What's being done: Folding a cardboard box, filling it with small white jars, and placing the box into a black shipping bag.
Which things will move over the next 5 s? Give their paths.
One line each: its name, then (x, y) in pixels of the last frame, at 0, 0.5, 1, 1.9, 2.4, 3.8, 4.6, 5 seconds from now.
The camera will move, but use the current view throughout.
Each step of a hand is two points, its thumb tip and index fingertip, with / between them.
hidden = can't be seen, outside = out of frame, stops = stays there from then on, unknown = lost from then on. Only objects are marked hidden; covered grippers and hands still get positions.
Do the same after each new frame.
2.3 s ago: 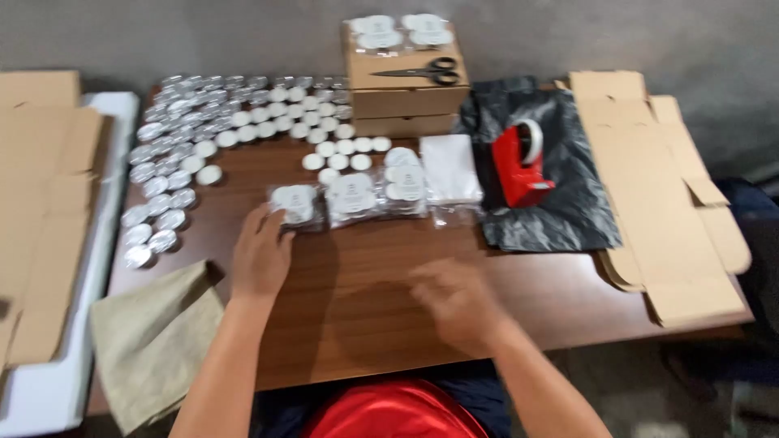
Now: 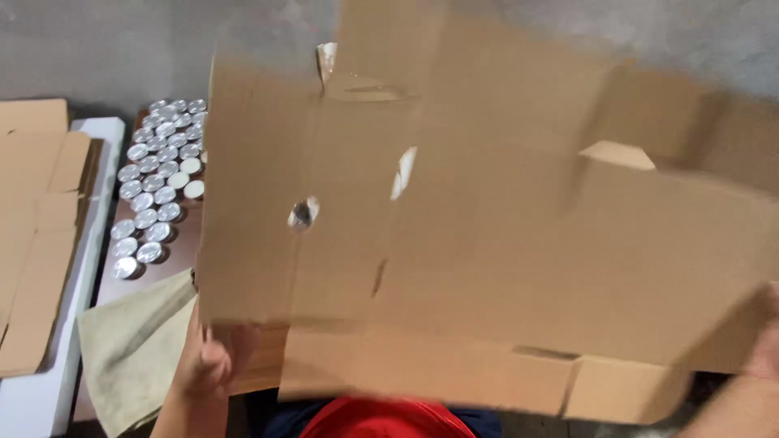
brown cardboard mailer box: (469, 231) (380, 326) (373, 340) (365, 347) (365, 346) (362, 366) (361, 326) (369, 312)
left hand: (224, 335)/(245, 263) (272, 377)/(271, 338) (271, 377)/(278, 355) (291, 387)/(286, 339) (317, 375)/(293, 331) (281, 382)/(280, 321) (246, 350)/(259, 313) (299, 376)/(281, 366)

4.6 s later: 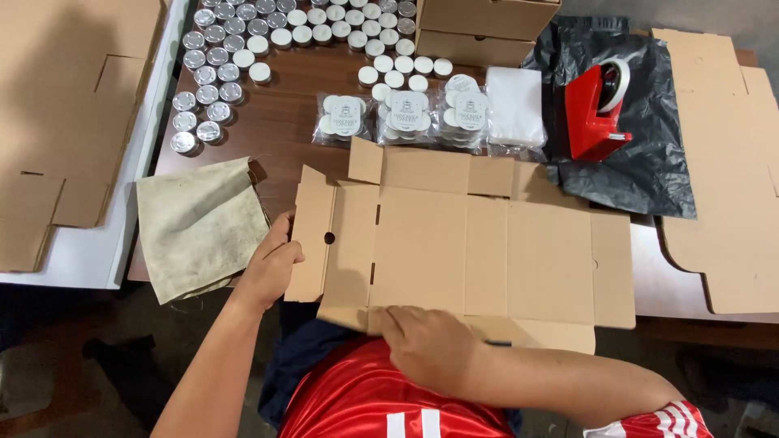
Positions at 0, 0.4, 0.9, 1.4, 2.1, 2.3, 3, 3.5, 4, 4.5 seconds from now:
brown cardboard mailer box: (421, 253) (436, 240) (419, 237) (418, 254) (417, 261) (422, 270) (418, 272) (419, 272) (420, 271) (418, 264)
left hand: (296, 251)/(312, 217) (349, 288)/(333, 273) (385, 315)/(373, 285) (386, 316)/(376, 290) (386, 315)/(380, 283) (388, 314)/(376, 268) (323, 283)/(275, 247) (361, 272)/(343, 237) (390, 289)/(363, 229) (391, 289)/(369, 231)
right hand: (396, 343)/(379, 314) (402, 303)/(383, 279) (387, 301)/(385, 290) (416, 192)/(422, 148) (390, 207)/(380, 204) (376, 254)/(364, 202) (366, 283)/(352, 195) (367, 283)/(372, 179) (400, 228)/(384, 170) (409, 203)/(384, 186)

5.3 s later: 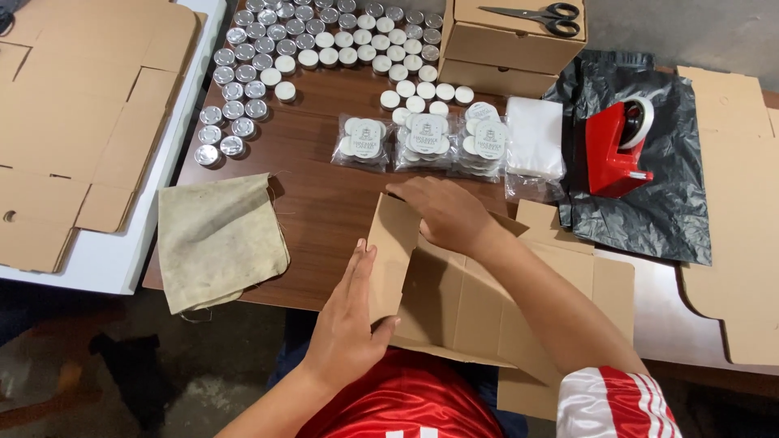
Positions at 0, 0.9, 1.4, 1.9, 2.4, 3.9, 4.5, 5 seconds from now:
brown cardboard mailer box: (430, 286) (422, 291) (424, 275) (423, 275) (421, 261) (409, 251) (416, 258) (450, 287)
left hand: (393, 317)/(372, 249) (355, 296)/(359, 270) (363, 297)/(366, 245) (376, 289)/(365, 226) (420, 339)/(428, 327) (443, 365)/(464, 280) (475, 328)/(479, 286) (450, 208)/(467, 132)
right hand: (429, 216)/(393, 187) (386, 215)/(370, 201) (414, 349)/(412, 347) (474, 359)/(438, 348) (473, 322)/(472, 283) (592, 302)/(641, 297) (658, 362)/(654, 320) (650, 261)/(636, 221)

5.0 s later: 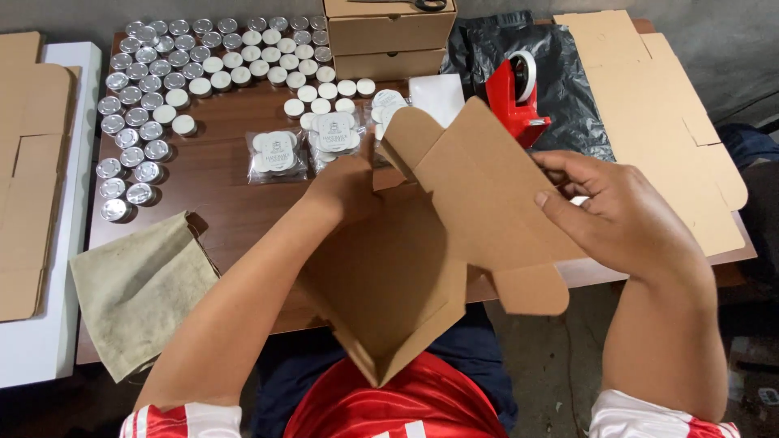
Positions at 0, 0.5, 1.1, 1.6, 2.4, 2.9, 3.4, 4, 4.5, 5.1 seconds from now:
brown cardboard mailer box: (387, 274) (388, 271) (395, 274) (403, 283) (402, 286) (404, 289) (400, 292) (398, 296) (402, 291) (408, 299)
left hand: (373, 199)/(370, 123) (358, 194)/(361, 200) (344, 228)/(343, 221) (338, 242)/(345, 203) (351, 248)/(339, 206) (350, 256)/(375, 232) (358, 261)/(367, 274) (347, 272)/(339, 284) (344, 270)/(351, 266) (323, 305)/(269, 279)
right hand: (541, 198)/(524, 166) (518, 226)/(527, 166) (462, 250)/(478, 209) (466, 243)/(468, 214) (458, 243)/(467, 208) (459, 244)/(474, 225) (452, 258)/(435, 269) (464, 251)/(457, 272) (464, 177)/(480, 160) (490, 272)/(492, 268)

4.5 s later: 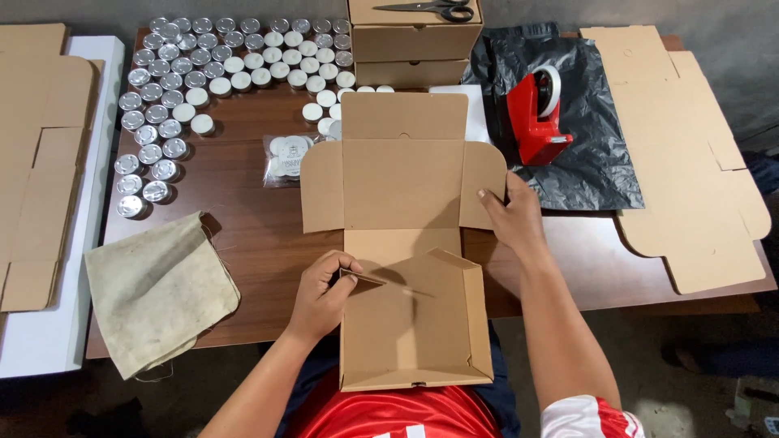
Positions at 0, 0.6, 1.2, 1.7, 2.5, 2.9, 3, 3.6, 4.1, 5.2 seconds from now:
brown cardboard mailer box: (410, 304) (416, 314) (401, 315) (407, 332) (361, 277) (344, 259) (345, 258) (354, 255) (360, 255) (376, 255)
left hand: (353, 279)/(360, 276) (331, 314)/(278, 286) (355, 300)/(345, 238) (342, 347)/(336, 275) (355, 368)/(273, 285) (350, 331)/(268, 292) (347, 335)/(270, 297) (335, 335)/(288, 271) (385, 336)/(325, 267) (288, 329)/(280, 274)
right hand: (479, 192)/(497, 175) (501, 292)/(503, 288) (486, 289)/(480, 287) (475, 300)/(469, 286) (411, 205)/(406, 207) (377, 191)/(387, 198) (374, 191)/(386, 197) (391, 207)/(405, 210) (368, 203)/(391, 204) (418, 165)/(409, 112)

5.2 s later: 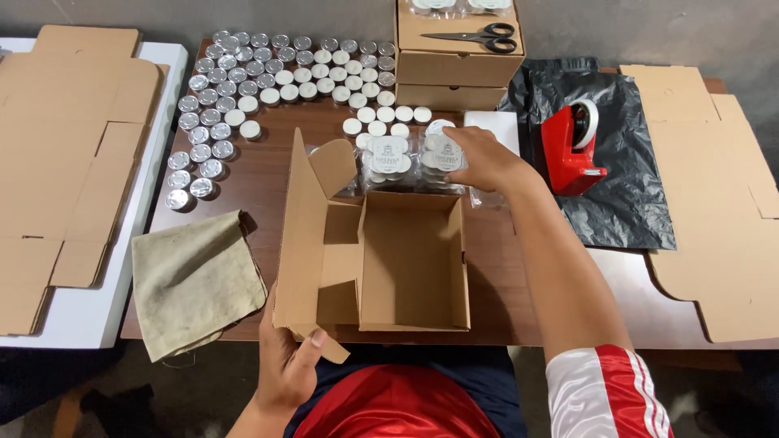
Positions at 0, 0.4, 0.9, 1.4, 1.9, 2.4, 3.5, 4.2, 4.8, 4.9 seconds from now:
clear packet of small white jars: (443, 155) (453, 150) (388, 226) stops
clear packet of small white jars: (387, 155) (387, 155) (387, 155) (382, 154) (427, 220) stops
bunch of clear packets of white jars: hidden hidden hidden (385, 167) (385, 167) (385, 167) (385, 167) (383, 164) (403, 200) (401, 265)
left hand: (320, 323)/(315, 271) (298, 317)/(289, 268) (280, 316)/(291, 280) (272, 317)/(276, 275) (269, 315)/(285, 285) (269, 317)/(284, 284) (270, 318)/(295, 322) (271, 321)/(277, 280) (270, 320)/(294, 316) (271, 321)/(290, 301)
right hand: (450, 181)/(446, 130) (459, 174)/(460, 122) (400, 252)/(402, 236) (386, 180)/(381, 131) (422, 238)/(420, 197) (446, 243)/(438, 226) (404, 174)/(398, 146) (414, 172)/(383, 153) (425, 237)/(410, 194) (426, 291)/(418, 260)

